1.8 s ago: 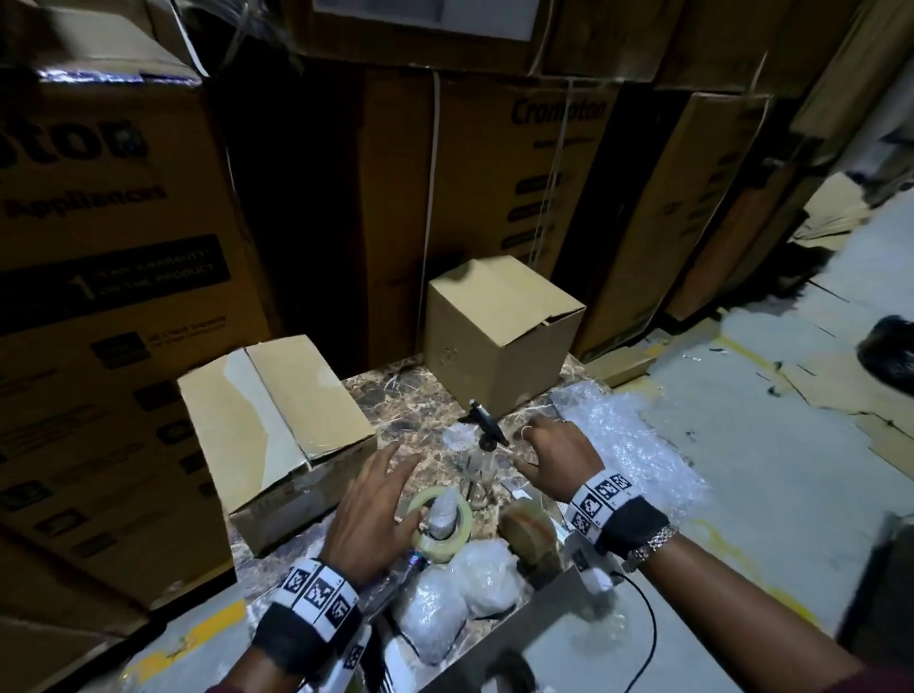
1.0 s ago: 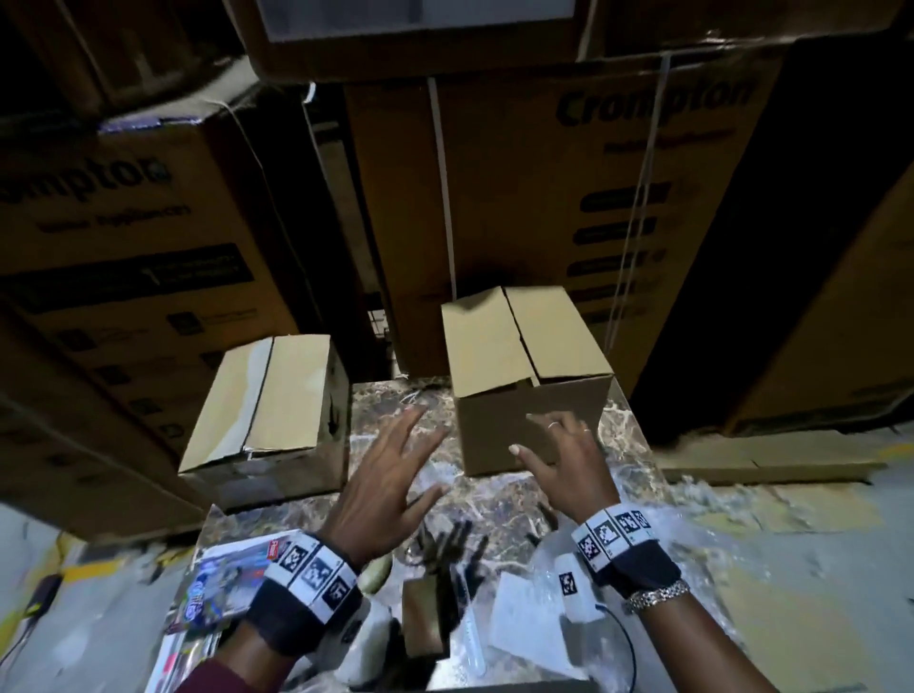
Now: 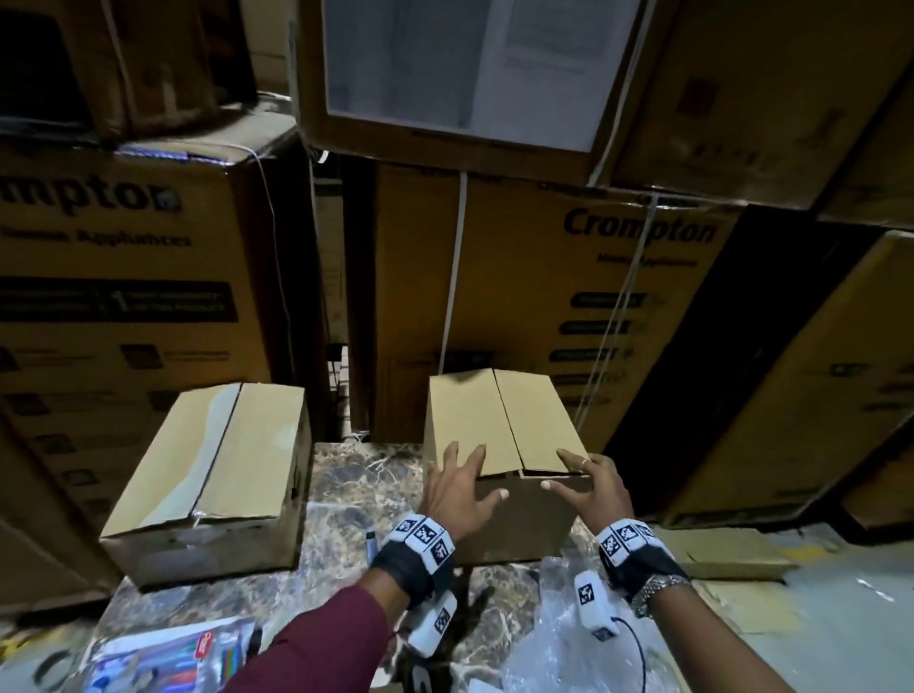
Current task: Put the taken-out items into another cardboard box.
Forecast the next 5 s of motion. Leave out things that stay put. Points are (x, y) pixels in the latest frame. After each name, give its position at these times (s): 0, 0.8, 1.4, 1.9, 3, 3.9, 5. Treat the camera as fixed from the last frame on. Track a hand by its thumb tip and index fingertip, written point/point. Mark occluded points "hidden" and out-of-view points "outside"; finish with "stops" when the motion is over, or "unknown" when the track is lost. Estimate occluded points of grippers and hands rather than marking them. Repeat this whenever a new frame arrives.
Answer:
plain brown cardboard box: (503, 460) (493, 494) (484, 488) (485, 482) (485, 483) (486, 478) (497, 486)
left hand: (504, 492)/(483, 446) (463, 490)/(448, 434) (468, 476)/(417, 444) (477, 466)/(430, 437) (454, 497)/(407, 458) (473, 485)/(414, 439) (484, 516)/(459, 497)
right hand: (545, 488)/(560, 457) (582, 477)/(605, 434) (571, 488)/(592, 467) (574, 482)/(575, 473) (577, 479)/(582, 475) (524, 441)/(530, 419) (527, 481)/(526, 456)

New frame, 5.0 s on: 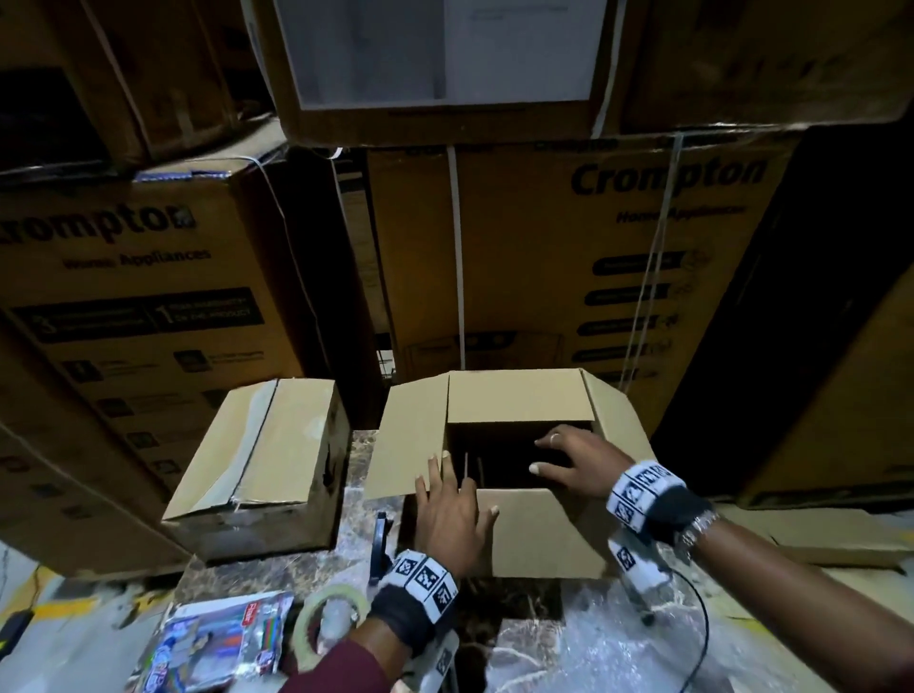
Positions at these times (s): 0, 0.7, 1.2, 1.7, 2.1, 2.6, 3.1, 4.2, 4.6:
plain brown cardboard box: (517, 472) (512, 473) (510, 453) (514, 455) stops
clear spray bottle with black nozzle: (380, 564) (380, 564) (380, 564) (377, 556) (375, 552) (374, 548) (345, 522) (431, 486) (488, 384)
left hand: (490, 503)/(468, 484) (493, 541)/(469, 542) (487, 499)/(468, 489) (481, 517)/(454, 464) (434, 567)/(369, 518) (350, 612)/(319, 551) (300, 603)/(274, 553) (356, 472)/(319, 429) (471, 485)/(440, 435)
right hand: (533, 468)/(538, 440) (538, 388)/(526, 353) (559, 385)/(561, 363) (587, 529)/(609, 496) (442, 599)/(467, 578) (380, 560)/(396, 565) (384, 569)/(393, 557) (446, 476)/(453, 461) (488, 400)/(494, 371)

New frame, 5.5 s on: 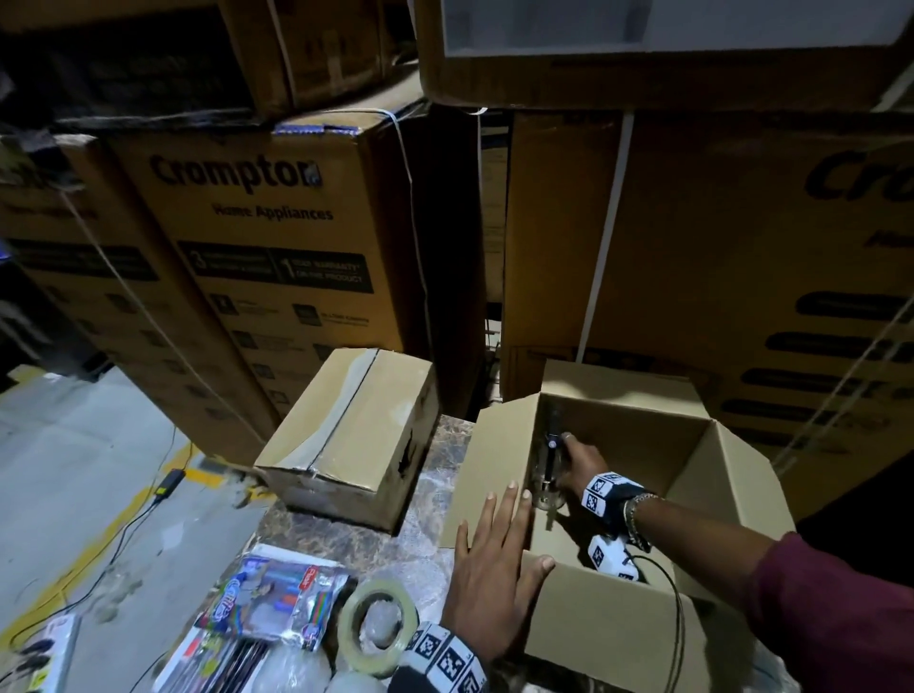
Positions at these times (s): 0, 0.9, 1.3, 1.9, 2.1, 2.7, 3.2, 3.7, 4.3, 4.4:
clear spray bottle with black nozzle: (548, 479) (537, 462) stops
small white wrapped bottle: (380, 623) (380, 623) (380, 623) (380, 623) (380, 623) (367, 629) (429, 614) (605, 455) (575, 482) (572, 482)
left hand: (548, 553)/(527, 491) (379, 636)/(368, 569) outside/(320, 653) outside/(332, 637) outside/(319, 621) (287, 677)/(288, 597) (378, 642)/(370, 551) (526, 570)/(509, 483) stops
right hand: (555, 483)/(557, 441) (489, 574)/(487, 550) outside outside/(401, 663) (361, 665)/(385, 603) (374, 633)/(373, 611) (417, 640)/(416, 579) (603, 470)/(598, 438) (583, 470)/(588, 462) (586, 471)/(586, 464)

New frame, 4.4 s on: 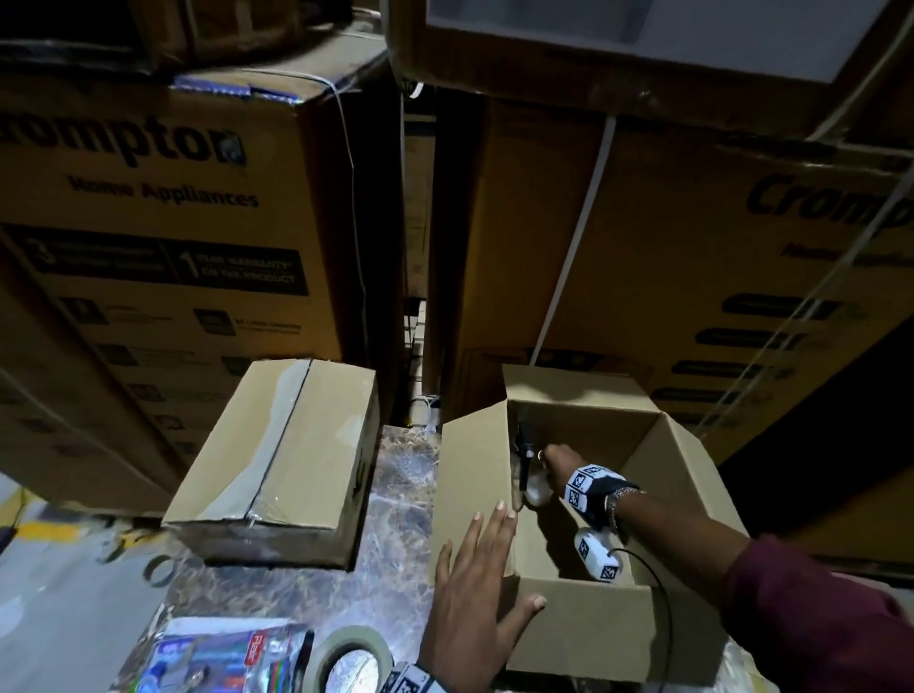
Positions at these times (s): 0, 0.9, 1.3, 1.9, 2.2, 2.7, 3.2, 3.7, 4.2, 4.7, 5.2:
pale yellow tape roll: (348, 667) (348, 667) (349, 678) (354, 680) (398, 687) (644, 486) (587, 505) (574, 512) stops
left hand: (543, 592)/(511, 509) outside/(291, 645) outside outside outside/(275, 656) (554, 592)/(501, 506) (564, 600)/(512, 535) (559, 610)/(513, 538) (501, 638)/(475, 548) outside/(293, 685) outside
right hand: (550, 471)/(547, 463) outside/(336, 665) outside/(321, 643) outside/(327, 620) outside/(391, 610) (655, 548)/(654, 426) (579, 522)/(588, 479) (571, 533)/(577, 480) (590, 474)/(603, 456) outside outside

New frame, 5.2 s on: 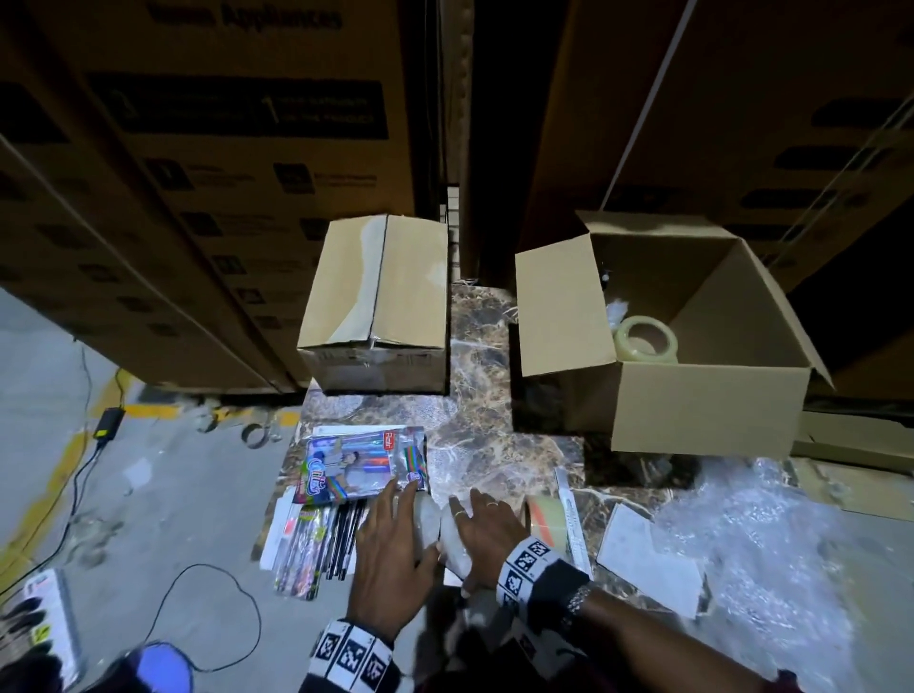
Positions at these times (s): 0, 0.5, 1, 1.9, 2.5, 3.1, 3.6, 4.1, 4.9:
white bubble-wrapped bundle: (458, 537) (488, 499) (720, 281) (650, 329) (659, 329) stops
white bubble-wrapped bundle: (426, 520) hidden hidden hidden hidden (391, 515) (398, 518) (435, 531) (466, 511)
left hand: (435, 537)/(412, 484) (438, 482)/(434, 425) (632, 375)/(604, 315) (669, 364)/(629, 316) (481, 447)/(446, 403) (351, 544)/(312, 507) (375, 548)/(346, 502) (411, 532)/(379, 485) (440, 483)/(419, 429)
right hand: (468, 589)/(458, 489) (474, 549)/(494, 441) (708, 297)/(730, 258) (647, 337)/(654, 305) (544, 381)/(535, 359) (376, 541)/(419, 465) (382, 546)/(445, 475) (429, 551)/(461, 486) (453, 548)/(471, 461)

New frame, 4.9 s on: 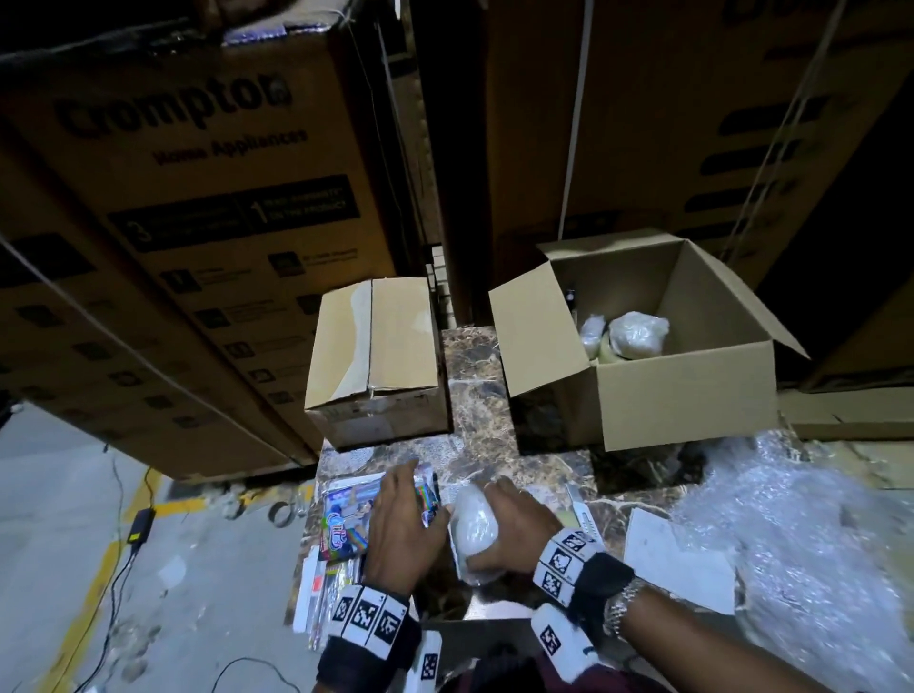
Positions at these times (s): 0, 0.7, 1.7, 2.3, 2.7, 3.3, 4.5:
white bubble-wrapped bundle: (473, 529) (679, 239) (601, 360) (611, 362) (611, 362) hidden hidden
left hand: (446, 508)/(419, 461) (610, 362)/(560, 320) (627, 361)/(577, 339) (622, 363)/(580, 321) (606, 393)/(567, 351) (459, 472)/(423, 432) (351, 566)/(310, 537)
right hand: (468, 570)/(476, 485) (660, 301)/(676, 213) (592, 393)/(586, 368) (615, 375)/(609, 366) (622, 333)/(613, 321) (519, 390)/(513, 369) (364, 548)/(351, 475)

